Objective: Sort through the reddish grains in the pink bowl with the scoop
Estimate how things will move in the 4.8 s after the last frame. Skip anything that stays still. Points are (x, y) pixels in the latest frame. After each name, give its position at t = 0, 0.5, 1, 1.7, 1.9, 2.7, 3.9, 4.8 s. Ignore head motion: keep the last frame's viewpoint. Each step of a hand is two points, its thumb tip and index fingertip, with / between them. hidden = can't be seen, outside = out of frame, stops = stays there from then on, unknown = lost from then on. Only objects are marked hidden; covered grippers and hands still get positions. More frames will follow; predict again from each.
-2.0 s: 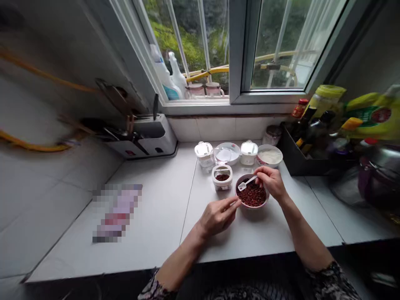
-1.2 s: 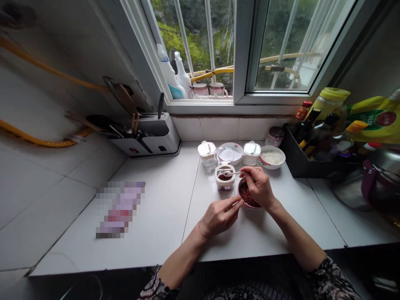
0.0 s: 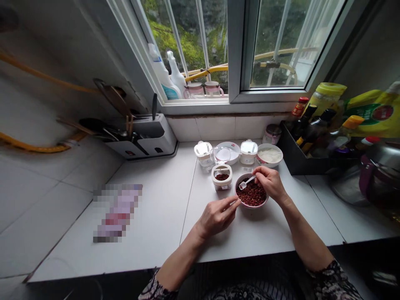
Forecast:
small white plastic scoop: (246, 182) (247, 180) (240, 169) (249, 181) (244, 187) (247, 182) (249, 176) (246, 183)
right hand: (256, 173)/(253, 176) (257, 171)/(255, 174) (251, 165)/(249, 165) (258, 172)/(254, 176) (253, 178)/(248, 182) (256, 173)/(253, 175) (259, 169)/(255, 171) (255, 174)/(252, 177)

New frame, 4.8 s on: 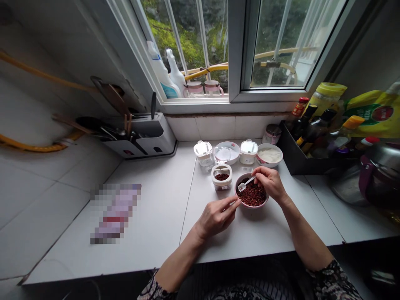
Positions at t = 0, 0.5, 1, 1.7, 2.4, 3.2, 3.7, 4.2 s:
small white plastic scoop: (246, 183) (247, 183) (237, 170) (249, 182) (247, 184) (248, 182) (241, 171) (235, 171)
right hand: (255, 174)/(252, 177) (256, 173)/(253, 176) (249, 166)/(246, 166) (258, 173)/(253, 177) (257, 174)/(253, 176) (258, 172)/(255, 175) (251, 165)/(248, 167) (251, 171)/(245, 172)

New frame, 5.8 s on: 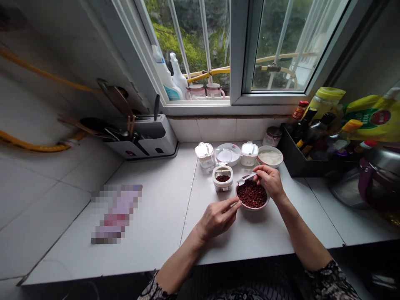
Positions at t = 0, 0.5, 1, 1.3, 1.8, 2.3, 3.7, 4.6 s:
small white plastic scoop: (246, 179) (228, 177) (248, 192) (248, 190) (248, 189) (249, 185) (251, 184) (248, 187)
right hand: (255, 170)/(253, 172) (241, 178)/(233, 180) (255, 181)/(250, 185) (256, 179)/(252, 183) (256, 179)/(252, 183) (258, 175)/(255, 178) (259, 176)/(254, 180) (257, 178)/(252, 182)

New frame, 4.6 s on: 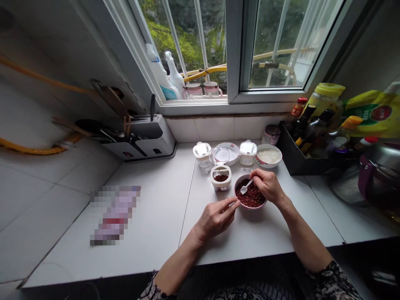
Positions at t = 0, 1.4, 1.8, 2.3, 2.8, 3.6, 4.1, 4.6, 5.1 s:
small white plastic scoop: (247, 186) (247, 183) (242, 176) (229, 174) (244, 185) (246, 184) (246, 178) (230, 175) (244, 188)
right hand: (255, 177)/(250, 181) (257, 174)/(254, 176) (252, 168)/(249, 169) (247, 175)/(239, 176) (251, 177)/(246, 181) (256, 175)/(252, 177) (256, 170)/(253, 171) (243, 179)/(236, 179) (251, 179)/(247, 184)

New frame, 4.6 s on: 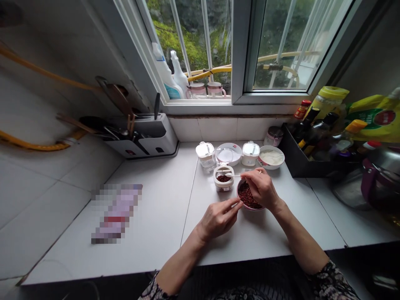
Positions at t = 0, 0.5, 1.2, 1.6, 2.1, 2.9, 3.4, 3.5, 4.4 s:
small white plastic scoop: (233, 176) (247, 189) (247, 187) (248, 185) (243, 173) (248, 187) (249, 186) (249, 185) (246, 191)
right hand: (247, 180)/(239, 180) (254, 181)/(249, 185) (256, 179)/(250, 183) (257, 177)/(254, 179) (255, 169)/(252, 170) (256, 180)/(251, 184) (259, 178)/(254, 181) (259, 178)/(254, 181) (254, 182)/(250, 187)

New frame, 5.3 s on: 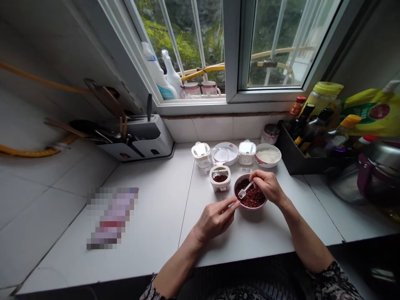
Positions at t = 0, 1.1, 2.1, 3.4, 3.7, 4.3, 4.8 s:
small white plastic scoop: (246, 188) (246, 185) (246, 179) (250, 188) (250, 187) (248, 184) (232, 173)
right hand: (255, 179)/(250, 183) (256, 176)/(253, 178) (257, 171)/(252, 175) (258, 177)/(253, 182) (257, 176)/(253, 182) (256, 173)/(253, 176) (243, 171)/(238, 170)

